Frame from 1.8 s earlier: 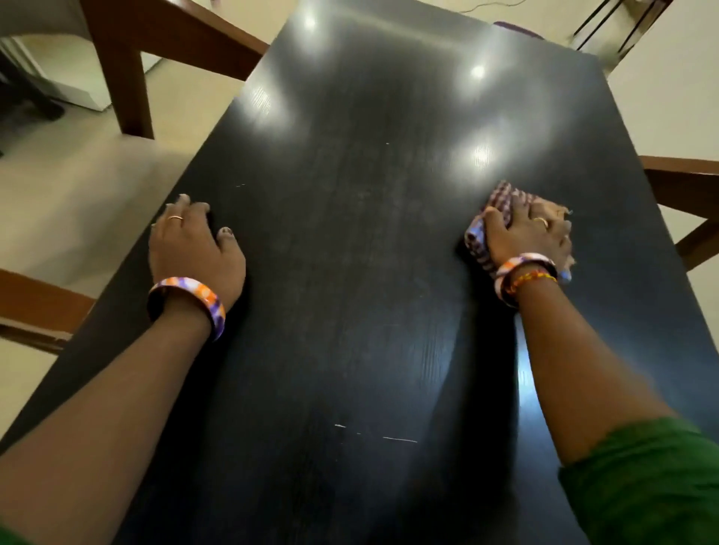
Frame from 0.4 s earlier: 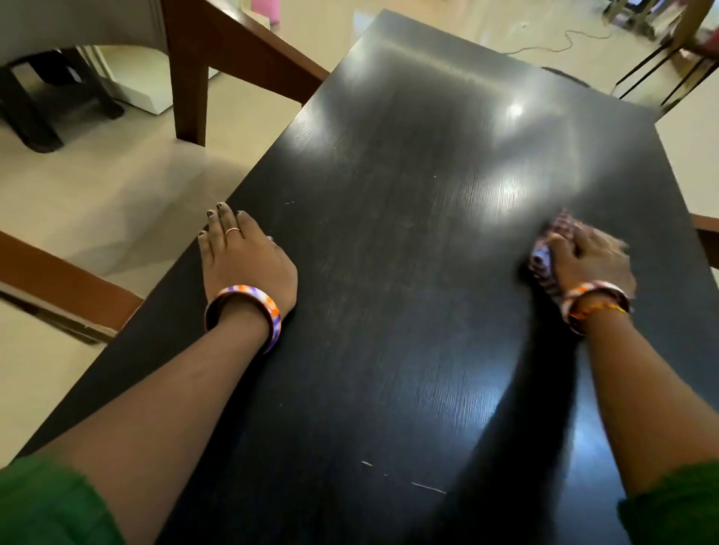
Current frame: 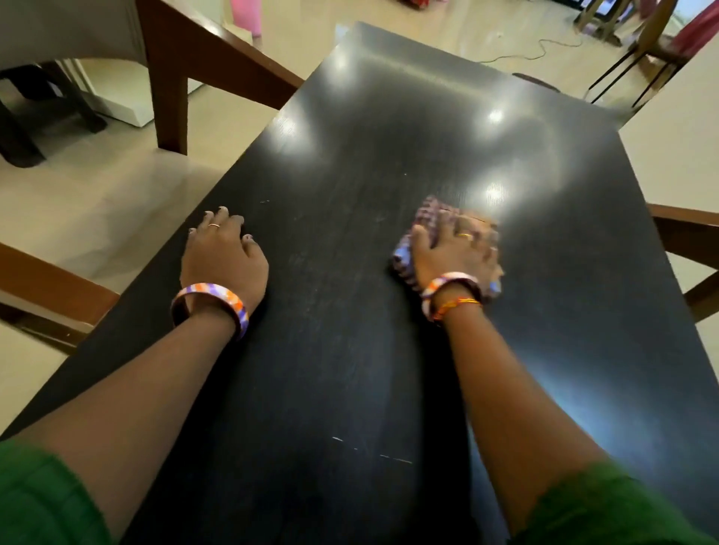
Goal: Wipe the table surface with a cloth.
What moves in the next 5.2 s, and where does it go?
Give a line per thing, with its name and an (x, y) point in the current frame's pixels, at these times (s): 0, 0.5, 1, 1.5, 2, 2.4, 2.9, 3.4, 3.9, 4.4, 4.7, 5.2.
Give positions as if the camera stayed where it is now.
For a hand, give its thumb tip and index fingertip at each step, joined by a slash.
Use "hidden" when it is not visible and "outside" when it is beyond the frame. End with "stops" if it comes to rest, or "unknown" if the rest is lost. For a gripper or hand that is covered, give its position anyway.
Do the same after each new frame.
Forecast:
checkered cloth: (446, 247) (546, 271) (698, 423) outside outside outside outside (516, 308) (333, 227) (86, 393) outside outside
left hand: (245, 236)/(233, 211) (368, 278)/(361, 252) (554, 409)/(542, 360) outside outside outside (119, 495)/(144, 420) (289, 281)/(295, 249) (249, 274)/(255, 241) outside outside outside
right hand: (405, 230)/(429, 212) (525, 258)/(535, 236) (686, 415)/(701, 382) outside outside outside outside/(356, 486) (484, 282)/(508, 260) (292, 217)/(310, 186) outside/(35, 353) outside outside

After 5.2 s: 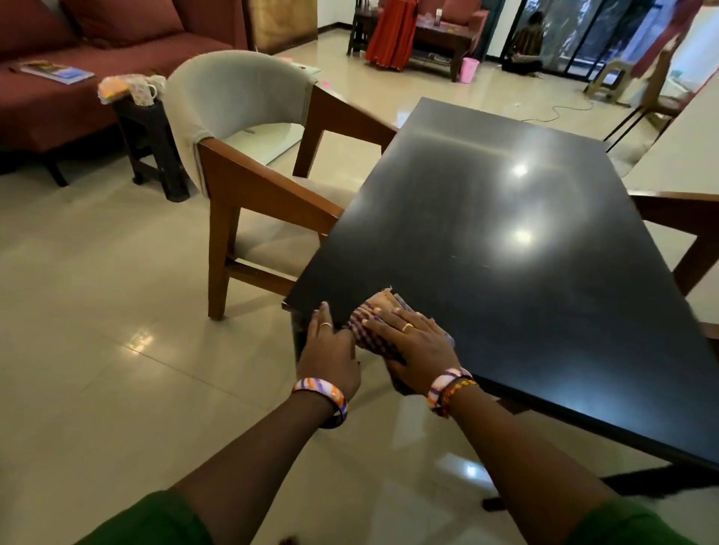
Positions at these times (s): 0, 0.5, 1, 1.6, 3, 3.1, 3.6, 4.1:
checkered cloth: (388, 328) (661, 422) (693, 452) outside outside outside outside (631, 155)
left hand: (365, 353)/(364, 339) (655, 472)/(644, 445) (708, 394)/(692, 383) outside outside outside outside (657, 139)/(650, 142)
right hand: (392, 367)/(375, 324) (711, 472)/(682, 418) outside/(715, 432) outside outside outside outside (667, 132)/(645, 141)

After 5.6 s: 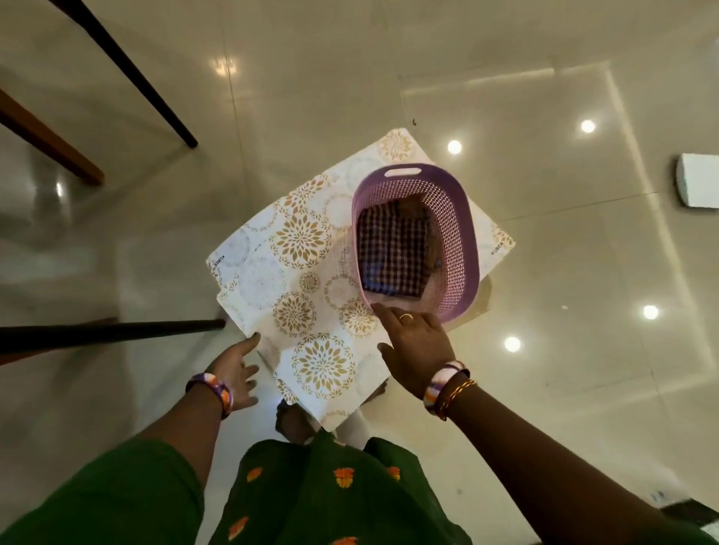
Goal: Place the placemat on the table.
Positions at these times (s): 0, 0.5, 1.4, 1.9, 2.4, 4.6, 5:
checkered cloth: (397, 247) (397, 247) (375, 265) (361, 270) (348, 275) (319, 398) hidden
purple plastic basket: (416, 242) (415, 255) (385, 265) (372, 269) (359, 274) (320, 409) hidden
white floral placemat: (343, 275) (343, 275) (235, 345) (185, 403) (160, 455) outside outside
white floral placemat: (288, 388) (288, 388) (201, 461) (147, 535) outside outside outside
left hand: (264, 333)/(256, 355) (274, 328)/(262, 331) (153, 435)/(152, 422) (105, 513)/(106, 499) outside outside outside
right hand: (387, 354)/(377, 307) (404, 367)/(377, 319) (353, 350)/(344, 341) unknown

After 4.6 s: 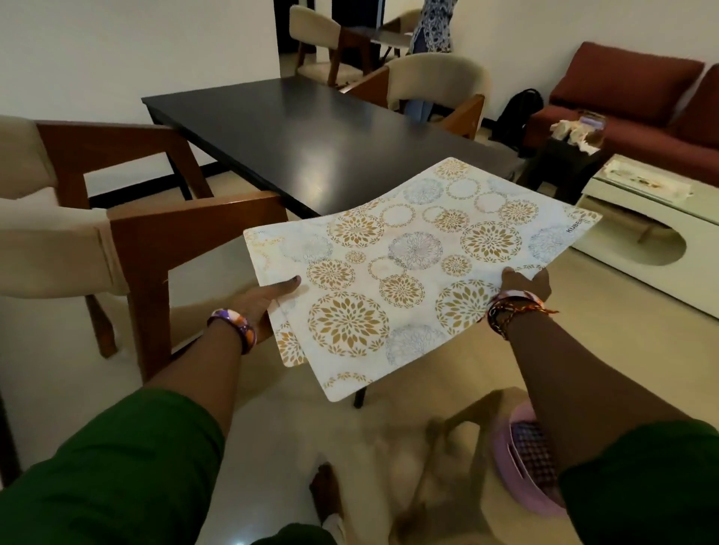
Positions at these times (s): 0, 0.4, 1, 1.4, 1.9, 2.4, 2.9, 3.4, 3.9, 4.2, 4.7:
white floral placemat: (404, 261) (366, 186) (337, 171) (368, 152) (367, 147) (367, 148) (368, 154) (379, 158) (395, 151) (394, 105) (390, 101)
white floral placemat: (289, 343) (318, 250) (376, 242) (426, 214) (355, 213) stops
left hand: (299, 281)/(301, 273) (307, 205)/(304, 210) (259, 176)/(254, 182) (346, 166)/(326, 164) (348, 170)/(332, 166) (350, 169)/(334, 164) (352, 169)/(334, 164) (368, 177)/(347, 174) (391, 170)/(371, 167) (403, 133)/(383, 125) (405, 143)/(382, 136)

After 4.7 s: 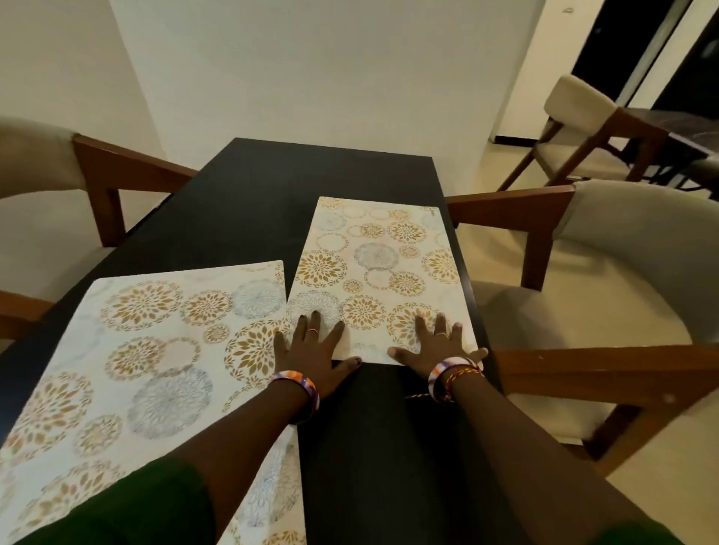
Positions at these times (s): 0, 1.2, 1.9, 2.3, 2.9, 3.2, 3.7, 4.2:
white floral placemat: (377, 267) (388, 259) stops
white floral placemat: (169, 410) (169, 410) (169, 410) (169, 410) (169, 410) (169, 410) (169, 410) (154, 388)
left hand: (358, 356)/(339, 314) (368, 328)/(355, 297) (362, 324)/(348, 293) (362, 324)/(346, 294) (363, 323)/(345, 293) (362, 324)/(345, 293) (321, 332)/(302, 300) (97, 423)/(70, 398)
right hand: (389, 347)/(418, 311) (404, 331)/(432, 295) (417, 322)/(434, 304) (420, 322)/(432, 307) (420, 322)/(433, 306) (420, 322)/(433, 306) (394, 346)/(400, 334) (123, 512)/(160, 416)

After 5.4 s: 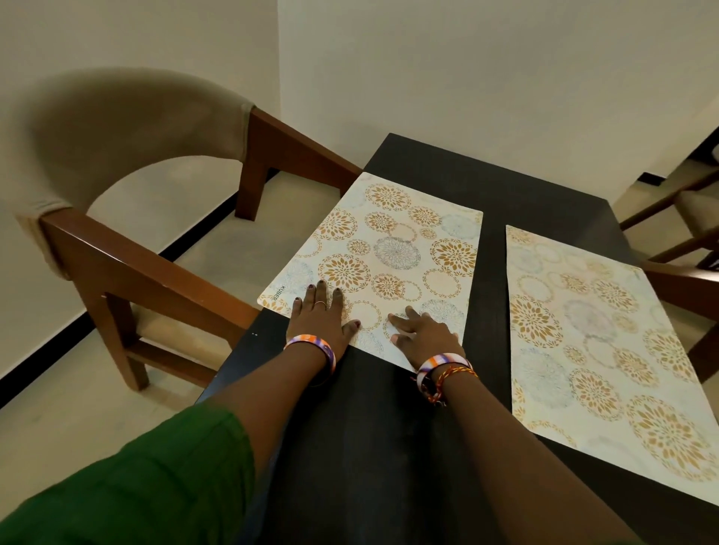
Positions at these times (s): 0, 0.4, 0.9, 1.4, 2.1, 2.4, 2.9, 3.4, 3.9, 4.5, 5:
left hand: (356, 316)/(337, 281) (362, 324)/(342, 288) (357, 319)/(337, 284) (354, 319)/(337, 285) (361, 357)/(333, 320) outside/(525, 521) outside outside outside outside outside
right hand: (395, 332)/(387, 312) (402, 341)/(395, 319) (398, 336)/(392, 313) (401, 336)/(393, 313) (436, 416)/(427, 374) outside/(561, 542) outside outside outside outside outside

